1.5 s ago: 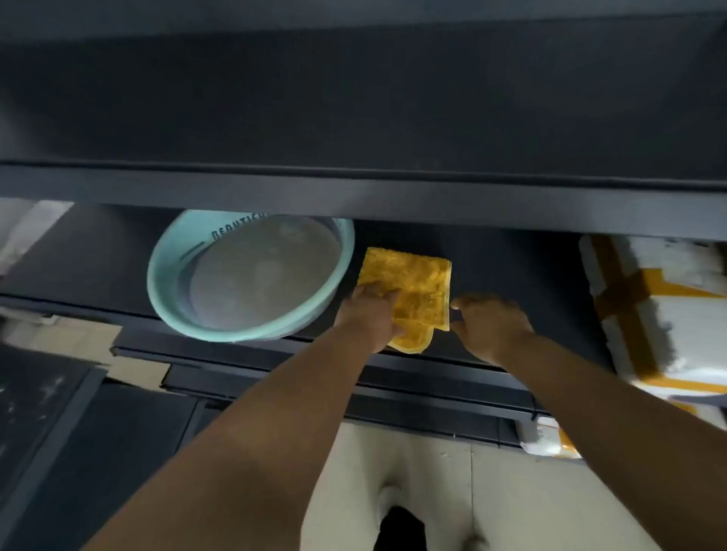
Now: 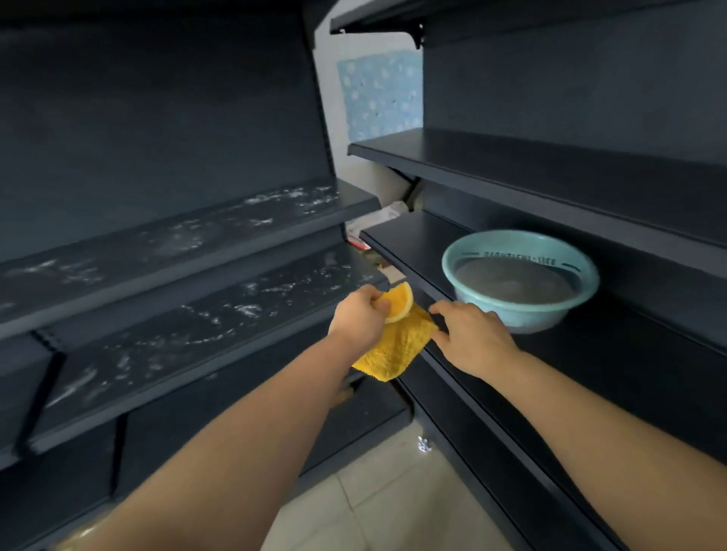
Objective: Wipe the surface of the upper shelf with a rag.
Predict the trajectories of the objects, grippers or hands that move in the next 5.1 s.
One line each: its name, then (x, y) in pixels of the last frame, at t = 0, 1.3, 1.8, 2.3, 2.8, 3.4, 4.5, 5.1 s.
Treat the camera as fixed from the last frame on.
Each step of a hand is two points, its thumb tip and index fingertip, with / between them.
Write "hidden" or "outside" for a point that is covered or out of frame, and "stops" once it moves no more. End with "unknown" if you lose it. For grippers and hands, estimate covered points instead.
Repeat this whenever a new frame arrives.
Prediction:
yellow rag: (395, 336) (317, 201) (322, 188) (315, 178) (285, 187) (241, 201) (320, 176) (331, 186)
left hand: (383, 298)/(384, 299) (342, 201)/(343, 198) (337, 187)/(342, 182) (329, 180)/(333, 172) (297, 188)/(296, 182) (256, 201)/(252, 196) (322, 179)/(334, 170) (329, 186)/(342, 178)
right hand: (431, 327)/(431, 306) (366, 196)/(357, 191) (356, 187)/(352, 189) (348, 184)/(338, 182) (328, 191)/(317, 188) (327, 196)/(314, 192) (339, 186)/(332, 188) (359, 189)/(346, 193)

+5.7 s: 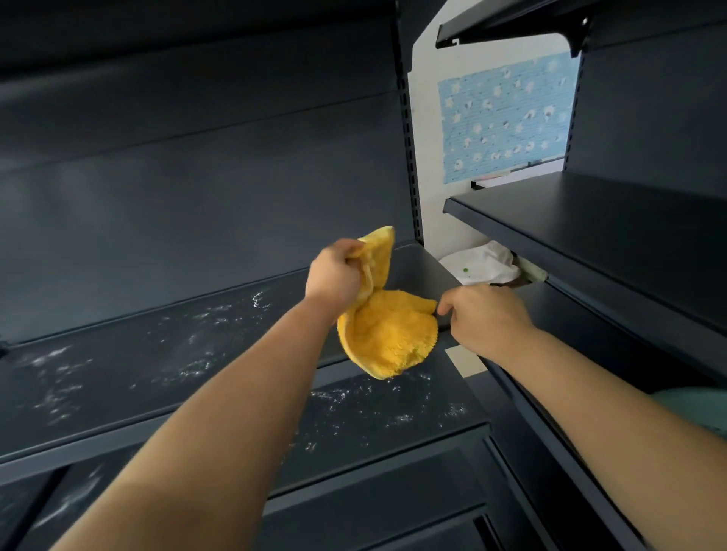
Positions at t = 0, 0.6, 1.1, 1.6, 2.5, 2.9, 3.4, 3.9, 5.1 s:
yellow rag: (384, 312) (399, 295) (411, 259) (376, 263) (330, 283) (388, 287) (398, 311) (347, 319) (154, 371)
left hand: (355, 259)/(369, 245) (399, 286)/(407, 270) (412, 255)/(418, 242) (380, 263)/(372, 256) (327, 279)/(331, 271) (387, 284)/(393, 277) (383, 297)/(362, 258) (192, 353)/(199, 322) (64, 388)/(73, 374)
right hand: (462, 308)/(437, 306) (454, 303)/(432, 297) (440, 274)/(430, 272) (396, 273)/(386, 274) (428, 281)/(409, 272) (477, 290)/(459, 279) (409, 289)/(406, 271) (303, 328)/(326, 289) (121, 391)/(147, 363)

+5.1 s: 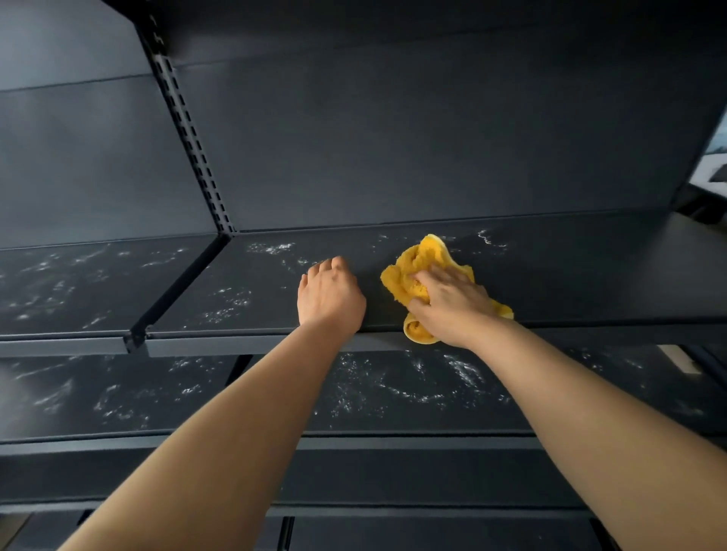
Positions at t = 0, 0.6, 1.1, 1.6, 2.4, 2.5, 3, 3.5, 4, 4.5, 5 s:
yellow rag: (432, 284) (514, 285) (554, 258) (509, 232) (377, 248) (361, 251) (320, 269) (350, 264) (437, 262) (506, 264) (446, 282)
left hand: (345, 279)/(341, 268) (403, 277)/(402, 261) (415, 254)/(418, 238) (366, 248)/(368, 234) (294, 257)/(295, 262) (276, 258)/(285, 259) (283, 249)/(292, 241) (376, 260)/(363, 252) (469, 261)/(448, 253) (533, 269)/(525, 250) (465, 287)/(460, 270)
right hand: (408, 295)/(413, 274) (493, 291)/(514, 280) (538, 261)/(545, 237) (488, 230)/(490, 217) (357, 245)/(360, 234) (341, 249)/(344, 238) (317, 242)/(321, 229) (497, 278)/(485, 258) (567, 283)/(561, 278) (597, 296)/(570, 278) (517, 300)/(493, 290)

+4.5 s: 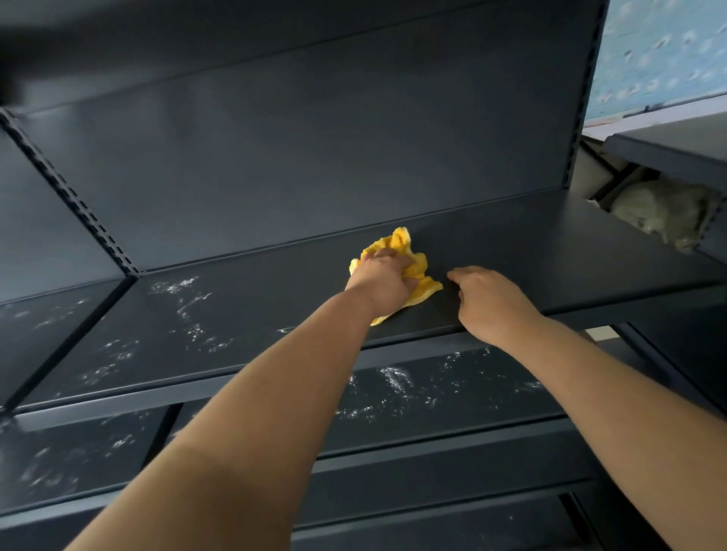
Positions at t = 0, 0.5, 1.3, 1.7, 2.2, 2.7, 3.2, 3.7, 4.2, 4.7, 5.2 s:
yellow rag: (393, 273) (330, 303) (184, 347) (201, 342) (219, 341) (260, 307) (251, 279) (172, 283) (119, 304) (80, 347) (141, 343)
left hand: (416, 275)/(413, 255) (344, 307)/(346, 287) (170, 324)/(179, 317) (151, 319)/(163, 285) (251, 327)/(258, 300) (301, 299)/(300, 273) (284, 271)/(282, 251) (195, 276)/(198, 261) (134, 306)/(136, 288) (100, 341)/(103, 321) (170, 328)/(177, 307)
right hand: (473, 295)/(453, 279) (392, 313)/(376, 304) (260, 340)/(263, 330) (283, 335)/(279, 324) (333, 324)/(319, 315) (352, 308)/(339, 294) (298, 291)/(292, 284) (239, 295)/(236, 289) (225, 290)/(239, 297) (226, 322)/(230, 321) (277, 332)/(282, 328)

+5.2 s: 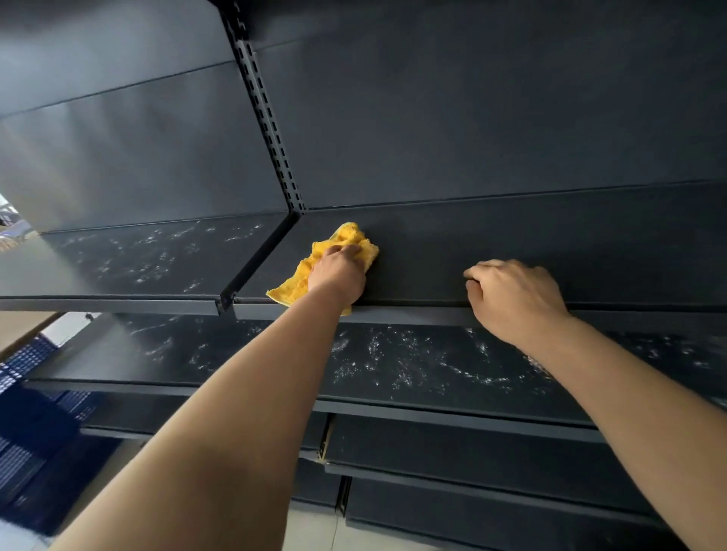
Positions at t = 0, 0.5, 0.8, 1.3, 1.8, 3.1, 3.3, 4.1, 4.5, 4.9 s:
yellow rag: (327, 266) (413, 268) (400, 276) (288, 277) (222, 270) (243, 233) (241, 229) (167, 232) (142, 236) (146, 245)
left hand: (356, 256)/(357, 240) (440, 269)/(451, 248) (418, 277)/(435, 259) (293, 284)/(318, 260) (220, 277)/(242, 253) (254, 233)/(261, 221) (248, 231)/(257, 217) (172, 236)/(182, 220) (145, 243)/(155, 227) (149, 251)/(162, 235)
right hand: (473, 276)/(467, 275) (504, 288)/(490, 271) (488, 297)/(472, 286) (368, 297)/(355, 281) (295, 297)/(298, 284) (253, 248)/(254, 247) (236, 246)/(240, 245) (190, 245)/(205, 248) (191, 245)/(209, 251) (199, 259)/(204, 252)

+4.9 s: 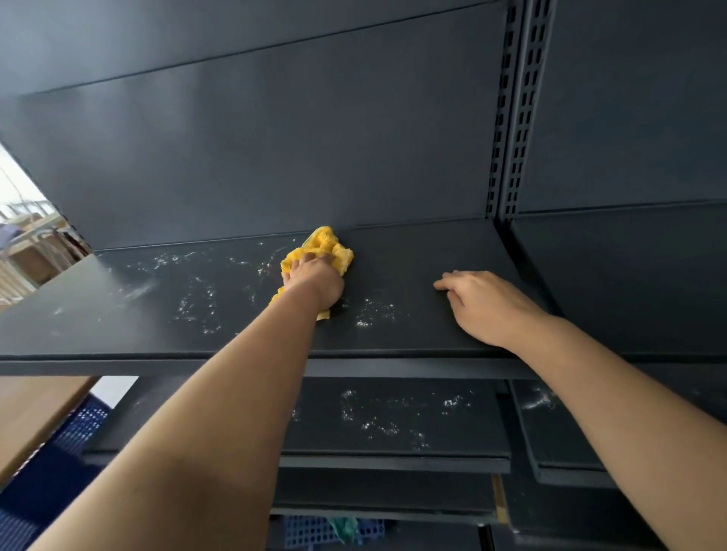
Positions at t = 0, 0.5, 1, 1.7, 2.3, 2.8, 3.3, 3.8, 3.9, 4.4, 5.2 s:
yellow rag: (315, 267) (397, 279) (425, 306) (293, 311) (216, 303) (235, 297) (285, 303) (310, 282) (314, 273) (279, 251) (184, 260)
left hand: (326, 276)/(328, 252) (418, 288)/(415, 261) (444, 316)/(447, 281) (305, 319)/(317, 287) (224, 315)/(241, 283) (218, 269)/(239, 265) (304, 297)/(306, 268) (308, 284)/(329, 252) (312, 274)/(333, 244) (271, 257)/(288, 238) (175, 272)/(194, 248)
right hand: (454, 290)/(436, 278) (536, 319)/(500, 308) (526, 335)/(493, 322) (392, 338)/(371, 322) (323, 331)/(310, 315) (315, 327)/(310, 316) (352, 309)/(340, 299) (354, 297)/(341, 286) (354, 295)/(340, 284) (304, 283)/(297, 271) (233, 289)/(233, 277)

